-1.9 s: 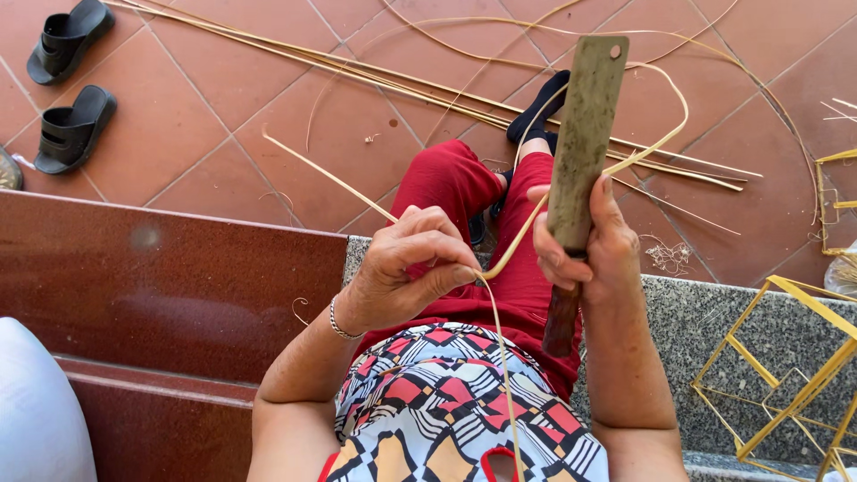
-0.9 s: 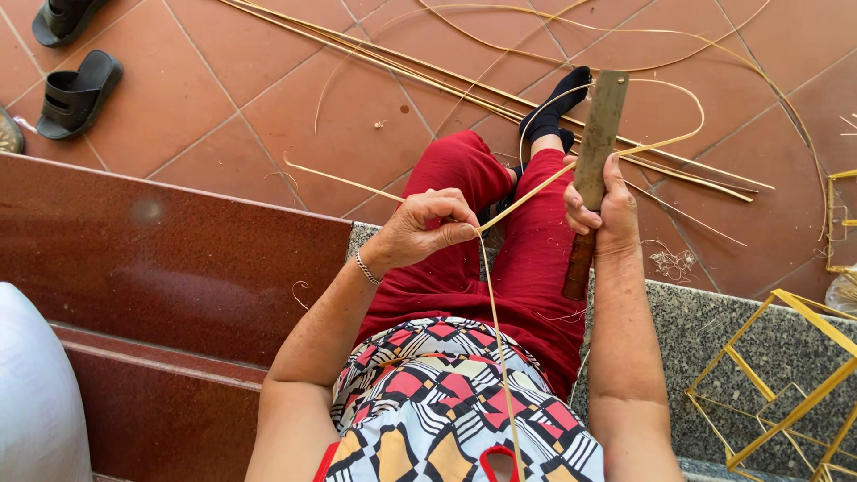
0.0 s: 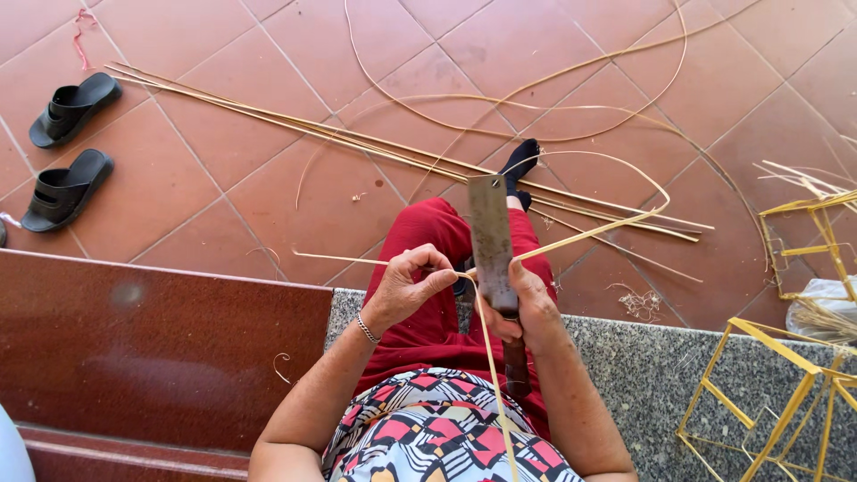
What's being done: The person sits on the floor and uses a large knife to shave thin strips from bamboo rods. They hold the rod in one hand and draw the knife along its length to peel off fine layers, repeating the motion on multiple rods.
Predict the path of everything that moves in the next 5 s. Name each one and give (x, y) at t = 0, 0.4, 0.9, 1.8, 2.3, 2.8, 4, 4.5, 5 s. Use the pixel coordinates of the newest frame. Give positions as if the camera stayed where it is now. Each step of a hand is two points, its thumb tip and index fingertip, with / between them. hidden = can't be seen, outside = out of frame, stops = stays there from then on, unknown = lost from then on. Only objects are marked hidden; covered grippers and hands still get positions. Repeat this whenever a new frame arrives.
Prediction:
large knife with wooden handle: (498, 274) (507, 262) (516, 255) (511, 249) (474, 255) (473, 250) (500, 246) (531, 259) (541, 298)
thin bamboo strip: (589, 234) (580, 226) (578, 228) (548, 236) (528, 253) (515, 253) (469, 222) (581, 268) (621, 399)
thin bamboo strip: (495, 382) (494, 365) (485, 354) (465, 325) (472, 319) (473, 317) (661, 208) (735, 245) (632, 361)
left hand: (453, 278)/(450, 276) (461, 274)/(460, 271) (448, 272)/(448, 272) (435, 258)/(437, 260) (436, 242)/(435, 244) (441, 246)/(441, 248) (440, 224)/(443, 222) (481, 284)/(485, 274) outside
right hand: (520, 262)/(472, 276) (527, 237)/(487, 251) (531, 230)/(494, 243) (521, 217)/(492, 229) (486, 231)/(455, 249) (481, 226)/(445, 241) (520, 208)/(485, 252) (561, 269)/(494, 280) outside

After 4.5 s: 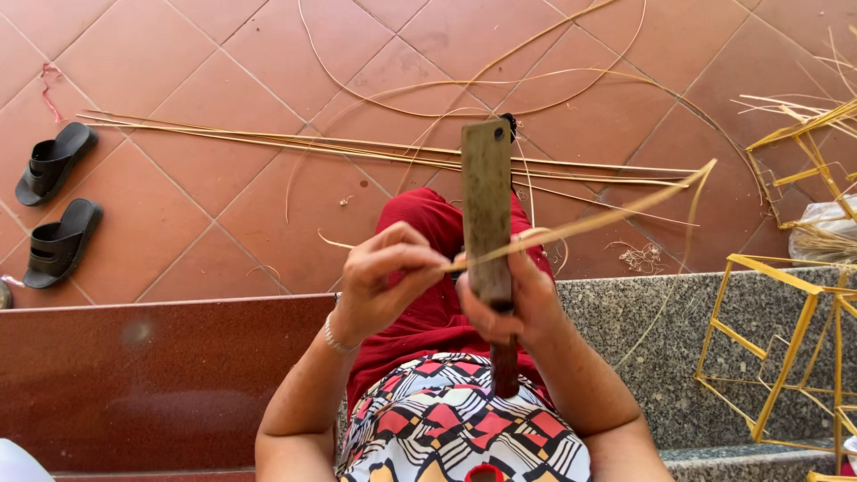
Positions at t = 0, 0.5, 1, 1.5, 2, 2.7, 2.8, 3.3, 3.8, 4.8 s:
large knife with wooden handle: (490, 241) (501, 277) (514, 320) (547, 269) (518, 256) (528, 247) (527, 247) (535, 251) (545, 246) (458, 267)
thin bamboo strip: (536, 241) (577, 359) (593, 316) (611, 283) (587, 263) (581, 244) (577, 244) (584, 249) (590, 245) (492, 227)
thin bamboo strip: (669, 190) (583, 322) (489, 464) (510, 442) (504, 439) (468, 435) (463, 433) (447, 425) (428, 418) (620, 267)
left hand: (440, 274)/(441, 264) outside/(393, 469) (454, 384)/(456, 363) (497, 374)/(499, 357) (496, 360)/(496, 347) (473, 336)/(471, 331) (471, 333)/(468, 329) (454, 323)/(454, 303) (444, 327)/(451, 326) (393, 259)/(395, 261)
right hand: (521, 245)/(459, 268) outside (567, 354)/(482, 379) (591, 290)/(513, 306) (555, 270)/(494, 293) (554, 245)/(506, 258) (551, 244)/(506, 257) (558, 244)/(514, 254) (567, 236)/(526, 245) (483, 258)/(434, 267)

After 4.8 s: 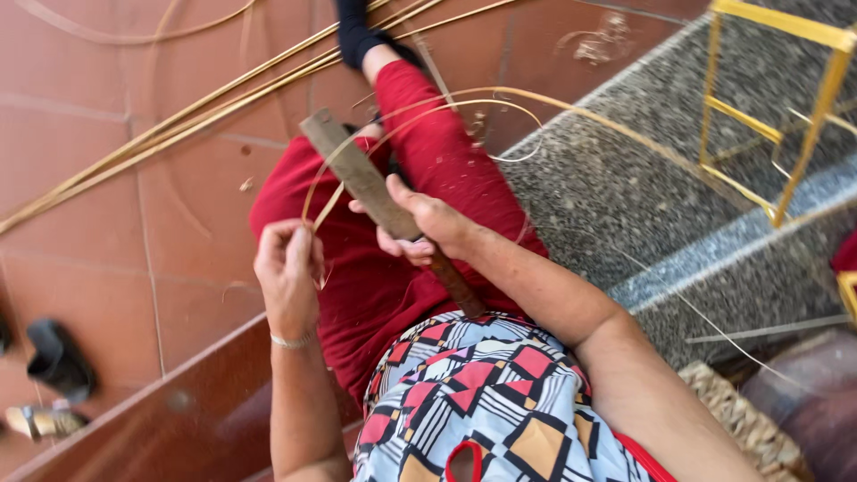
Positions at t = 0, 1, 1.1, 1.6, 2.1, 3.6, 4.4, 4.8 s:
large knife with wooden handle: (378, 201) (383, 126) (371, 135) (375, 194) (409, 171) (322, 265) (336, 254) (342, 291)
thin bamboo strip: (382, 141) (352, 193) (349, 196) (351, 223) (350, 206) (362, 193) stops
thin bamboo strip: (562, 104) (252, 162) (251, 158) (298, 126) (309, 107) (296, 160) (318, 144) (302, 152)
left hand: (300, 231)/(306, 231) (308, 266)/(319, 251) (311, 265)/(323, 249) (285, 306)/(286, 304) (250, 336)/(248, 331) (301, 312)/(293, 295) (335, 282)/(337, 275) (339, 298)/(342, 283)
right hand: (397, 179)/(355, 212) (394, 100)/(366, 159) (382, 107)/(348, 165) (382, 172)/(353, 202) (418, 143)/(383, 192) (321, 260)/(318, 253) (337, 252)/(333, 246) (344, 286)/(336, 278)

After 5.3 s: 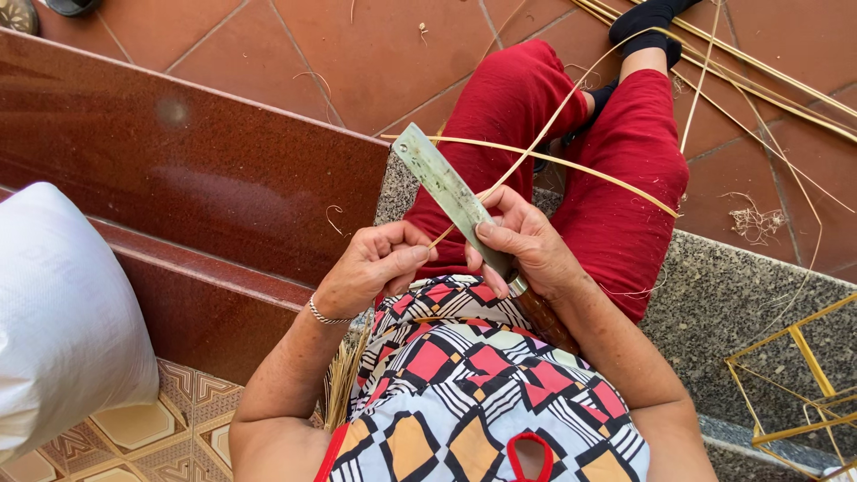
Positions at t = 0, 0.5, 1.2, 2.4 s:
large knife with wooden handle: (471, 221) (500, 200) (535, 181) (546, 181)
thin bamboo strip: (576, 88) (587, 104) (607, 120) (653, 116)
left hand: (423, 250)/(430, 257) (392, 271)/(398, 278) (341, 285)/(348, 290) (448, 207)/(453, 197)
right hand: (488, 220)/(480, 207) (512, 204)/(504, 191) (548, 178)/(543, 167) (556, 189)/(555, 165)

